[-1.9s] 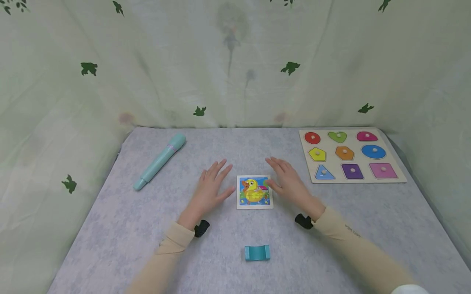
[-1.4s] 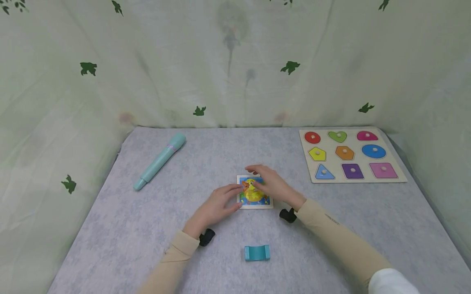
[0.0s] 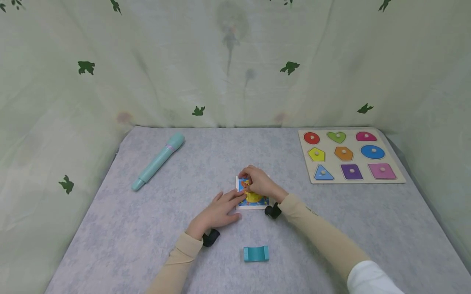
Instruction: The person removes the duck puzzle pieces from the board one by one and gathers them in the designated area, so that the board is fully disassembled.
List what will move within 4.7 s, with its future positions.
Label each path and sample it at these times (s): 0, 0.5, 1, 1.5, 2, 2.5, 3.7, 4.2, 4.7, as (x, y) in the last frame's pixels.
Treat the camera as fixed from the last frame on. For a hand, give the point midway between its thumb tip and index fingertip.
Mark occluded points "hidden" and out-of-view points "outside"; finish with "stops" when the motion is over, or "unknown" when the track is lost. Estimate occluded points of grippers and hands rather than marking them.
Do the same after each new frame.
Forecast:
blue puzzle piece with orange beak: (243, 182) (242, 182) (244, 182) (271, 178) (277, 180) (276, 182) hidden hidden hidden
right hand: (235, 184) (235, 183) (235, 179) (264, 173) (270, 177) (266, 179) (246, 186) (246, 182) (247, 177)

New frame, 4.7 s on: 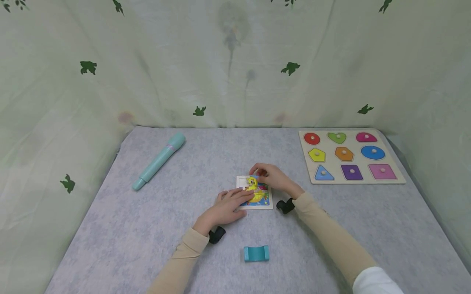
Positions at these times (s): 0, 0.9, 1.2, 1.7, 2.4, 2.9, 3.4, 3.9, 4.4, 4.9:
duck head puzzle piece: (253, 181) (291, 182) (289, 182) hidden hidden hidden (290, 183) stops
blue and green corner puzzle piece: (263, 182) (263, 182) (263, 182) (263, 182) (263, 183) (265, 183) (296, 183) (300, 184) stops
right hand: (247, 177) (285, 177) (285, 180) (271, 180) (254, 185) (258, 180) (287, 178) (293, 179) (291, 177) (262, 182)

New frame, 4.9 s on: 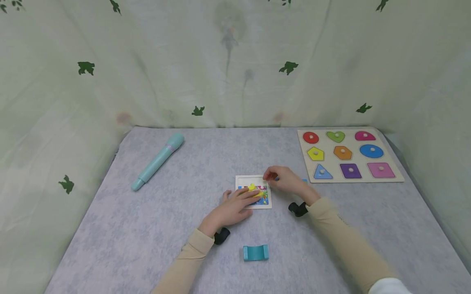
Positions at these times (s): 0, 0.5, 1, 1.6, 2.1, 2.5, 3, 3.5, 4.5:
pink and yellow duck tail puzzle piece: (263, 190) (263, 189) (262, 189) (274, 185) (303, 196) stops
right hand: (261, 181) (257, 189) (254, 188) (266, 180) (296, 191) (297, 192) (296, 194) (274, 190) (247, 190)

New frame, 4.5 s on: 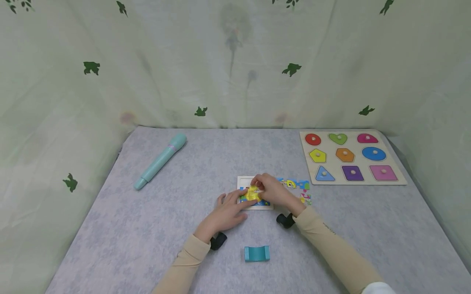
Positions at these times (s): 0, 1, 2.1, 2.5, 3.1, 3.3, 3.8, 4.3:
yellow duck body puzzle piece: (254, 192) (262, 188) (292, 195) stops
right hand: (249, 191) (254, 182) (285, 191) (285, 192) (258, 190) (249, 190) (242, 191) (239, 188)

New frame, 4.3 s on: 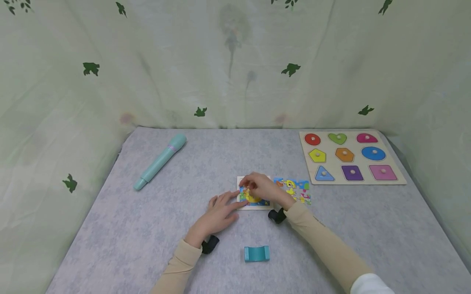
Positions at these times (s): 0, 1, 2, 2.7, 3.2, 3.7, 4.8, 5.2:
blue and yellow duck chest puzzle piece: (245, 191) (278, 192) (278, 194) hidden hidden hidden (279, 194) (279, 194)
blue flowered corner puzzle piece: (265, 203) (265, 203) (265, 203) (264, 201) (264, 201) (267, 201) (306, 210) (307, 211)
right hand: (239, 188) (270, 187) (269, 190) (259, 199) (257, 199) (261, 196) (298, 204) (299, 207)

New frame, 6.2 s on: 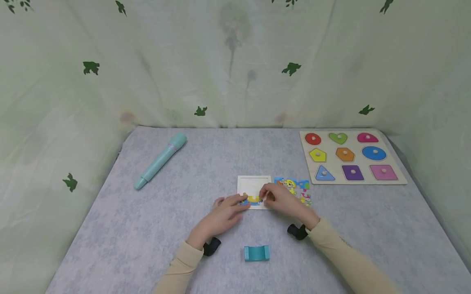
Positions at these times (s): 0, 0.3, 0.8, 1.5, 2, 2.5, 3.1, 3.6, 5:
yellow and blue duck belly puzzle piece: (255, 201) (255, 201) (254, 200) (260, 199) (287, 202) (292, 209) stops
blue corner puzzle piece with green leaves: (245, 201) (245, 201) (245, 201) (245, 201) (245, 201) (245, 201) (245, 201) (245, 201) (276, 201)
left hand: (239, 210) (239, 210) (239, 210) (239, 210) (238, 210) (238, 210) (236, 210) (234, 212) (231, 206)
right hand: (257, 200) (252, 200) (249, 199) (255, 195) (280, 199) (284, 205) (282, 204) (253, 200) (269, 197)

